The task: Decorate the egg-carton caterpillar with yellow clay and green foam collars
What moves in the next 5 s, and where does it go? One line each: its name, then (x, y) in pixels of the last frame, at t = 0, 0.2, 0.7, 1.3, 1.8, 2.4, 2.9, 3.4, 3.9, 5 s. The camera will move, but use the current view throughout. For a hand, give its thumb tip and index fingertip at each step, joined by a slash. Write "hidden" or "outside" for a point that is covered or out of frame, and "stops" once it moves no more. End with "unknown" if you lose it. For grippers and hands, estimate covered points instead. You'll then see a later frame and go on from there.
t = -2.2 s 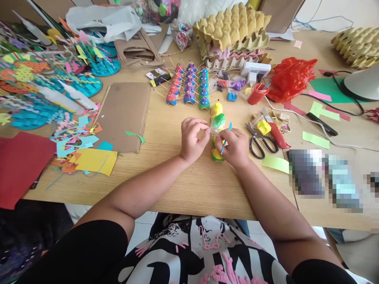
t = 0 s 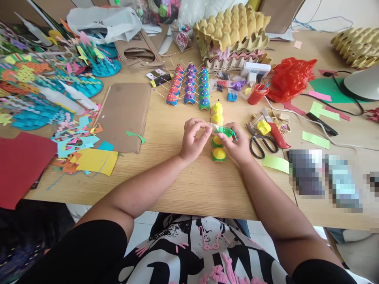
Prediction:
small plastic bag of green clay: (226, 132) (231, 130) (230, 131) (231, 130) (229, 132) (227, 135) (228, 134) (242, 125) (234, 130) (235, 129)
small piece of green clay: hidden hidden hidden hidden hidden hidden hidden (201, 118) (209, 115) (214, 126)
blue plastic sculpting tool: (233, 134) (240, 134) (239, 134) (240, 133) (239, 134) (235, 137) (234, 137) (251, 131) (243, 135) (246, 135)
left hand: (211, 129)/(209, 130) (214, 131)/(211, 133) (217, 135)/(215, 136) (216, 134)/(216, 128) (218, 138)/(220, 128) (216, 136)/(218, 131) (215, 132)/(213, 131) (198, 116)/(198, 120) (219, 137)/(210, 117) (212, 129)/(212, 127)
right hand: (217, 134)/(221, 134) (225, 128)/(227, 135) (224, 127)/(227, 135) (224, 128)/(228, 134) (224, 128)/(226, 137) (221, 131)/(223, 140) (220, 131)/(224, 139) (244, 119)/(240, 130) (231, 124)/(230, 134) (234, 124)/(231, 134)

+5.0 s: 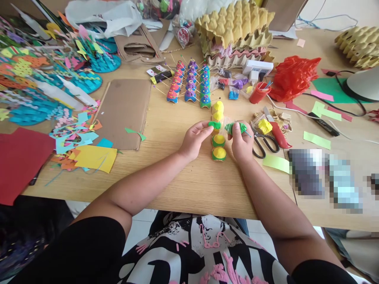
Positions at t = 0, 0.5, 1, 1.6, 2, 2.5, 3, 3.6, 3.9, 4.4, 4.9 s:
small plastic bag of green clay: (236, 128) (235, 129) (236, 126) (232, 127) (230, 129) (232, 130) (233, 129) (229, 132) (229, 134) (229, 135) (240, 129)
small piece of green clay: (215, 125) (215, 127) (217, 127) (213, 120) (215, 122) (214, 124) (210, 121) (214, 128) (214, 130) (213, 130) (204, 119)
blue plastic sculpting tool: (247, 133) (247, 134) (248, 132) (246, 131) (244, 131) (241, 134) (245, 133) (240, 136) (239, 138) (239, 139) (248, 133)
left hand: (213, 127)/(213, 125) (217, 129)/(216, 127) (213, 127)/(214, 127) (221, 139)/(212, 120) (221, 139)/(215, 122) (218, 137)/(215, 123) (214, 134)/(210, 120) (208, 129)/(215, 130) (210, 130)/(218, 131) (209, 123)/(215, 131) (199, 113)/(203, 120)
right hand: (235, 122)/(232, 133) (234, 123)/(232, 134) (239, 121)/(234, 125) (236, 120)/(228, 122) (233, 122)/(225, 123) (227, 127)/(223, 128) (221, 132)/(225, 126) (217, 136)/(220, 126) (215, 137)/(218, 128) (215, 135)/(220, 134) (227, 127)/(230, 127)

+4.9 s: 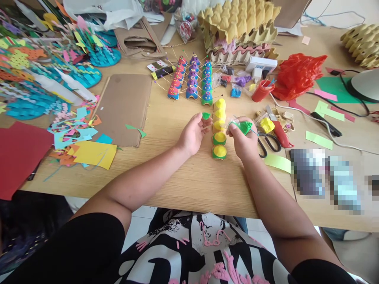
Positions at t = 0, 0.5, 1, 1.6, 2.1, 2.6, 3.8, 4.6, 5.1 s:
small plastic bag of green clay: (243, 127) (236, 128) (235, 128) (232, 129) (233, 129) (233, 127) (234, 128) (231, 126) (235, 129)
small piece of green clay: (206, 116) (217, 119) (219, 119) (216, 120) (213, 119) (213, 115) (215, 118) (201, 106) (207, 109)
blue plastic sculpting tool: (251, 131) (246, 132) (244, 132) (239, 135) (238, 135) (243, 132) (242, 134) (239, 132) (242, 129)
left hand: (201, 110)/(205, 118) (220, 136)/(215, 117) (218, 134)/(218, 117) (218, 134)/(214, 116) (219, 131)/(211, 118) (219, 133)/(213, 114) (222, 132)/(214, 117) (217, 128)/(201, 107) (223, 136)/(208, 108)
right hand: (230, 125)/(233, 125) (224, 128)/(226, 123) (229, 126)/(225, 127) (223, 128)/(221, 127) (223, 128)/(220, 126) (230, 124)/(226, 123) (226, 126)/(223, 128) (224, 127)/(224, 118) (223, 128)/(226, 125)

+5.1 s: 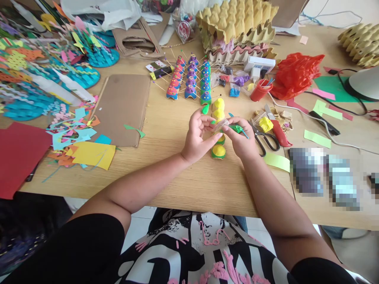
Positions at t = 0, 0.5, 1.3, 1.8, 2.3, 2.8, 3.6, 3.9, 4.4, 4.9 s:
small plastic bag of green clay: (233, 128) (235, 129) (242, 124) (252, 126) stops
small piece of green clay: (205, 109) (204, 107) (209, 116) (204, 108) (206, 109) (214, 116) (216, 120) (216, 119) stops
blue plastic sculpting tool: (240, 129) (241, 128) (251, 122) (229, 119) (227, 122) (230, 124) (230, 121) stops
left hand: (222, 135)/(206, 107) (218, 130)/(204, 105) (196, 111)/(207, 115) (199, 109)/(205, 110) (196, 109)/(207, 110) (199, 111)/(215, 118) (202, 114)/(216, 122) (196, 107)/(218, 121) stops
right hand: (222, 127)/(225, 124) (223, 124)/(225, 123) (244, 115)/(240, 114) (211, 121)/(213, 110) (213, 123)/(212, 121) (215, 123)/(215, 122) (214, 125)/(213, 118) (216, 124)/(214, 118) stops

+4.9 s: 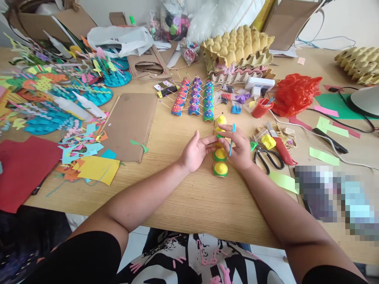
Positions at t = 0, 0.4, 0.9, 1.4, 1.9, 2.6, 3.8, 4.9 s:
small piece of green clay: (219, 136) (222, 134) (220, 141) (221, 136) (221, 136) (216, 143) (217, 143) (220, 143)
left hand: (197, 126)/(221, 140) (199, 127)/(222, 137) (202, 134)/(225, 139) (202, 135)/(223, 141) (202, 136)/(223, 139) (212, 139)/(218, 142) (204, 137)/(220, 146) (197, 133)/(220, 142)
right hand: (217, 141)/(216, 135) (223, 137)/(220, 135) (213, 145)/(216, 133) (221, 140)/(217, 135) (217, 142)/(217, 128) (208, 151)/(211, 131) (210, 151)/(213, 128) (218, 139)/(221, 122)

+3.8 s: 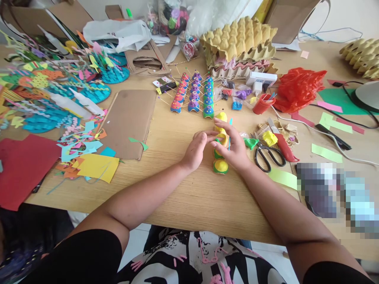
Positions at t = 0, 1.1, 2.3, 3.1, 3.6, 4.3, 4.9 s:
blue plastic sculpting tool: (230, 136) (236, 135) (238, 132) (232, 134) stops
left hand: (204, 133)/(221, 143) (197, 130)/(220, 139) (196, 128)/(220, 137) unknown
right hand: (210, 148)/(213, 125) (219, 136)/(222, 118) (220, 133)/(224, 117) (213, 141)/(217, 120) (217, 135)/(220, 119) (218, 135)/(220, 119) (212, 141)/(219, 120)

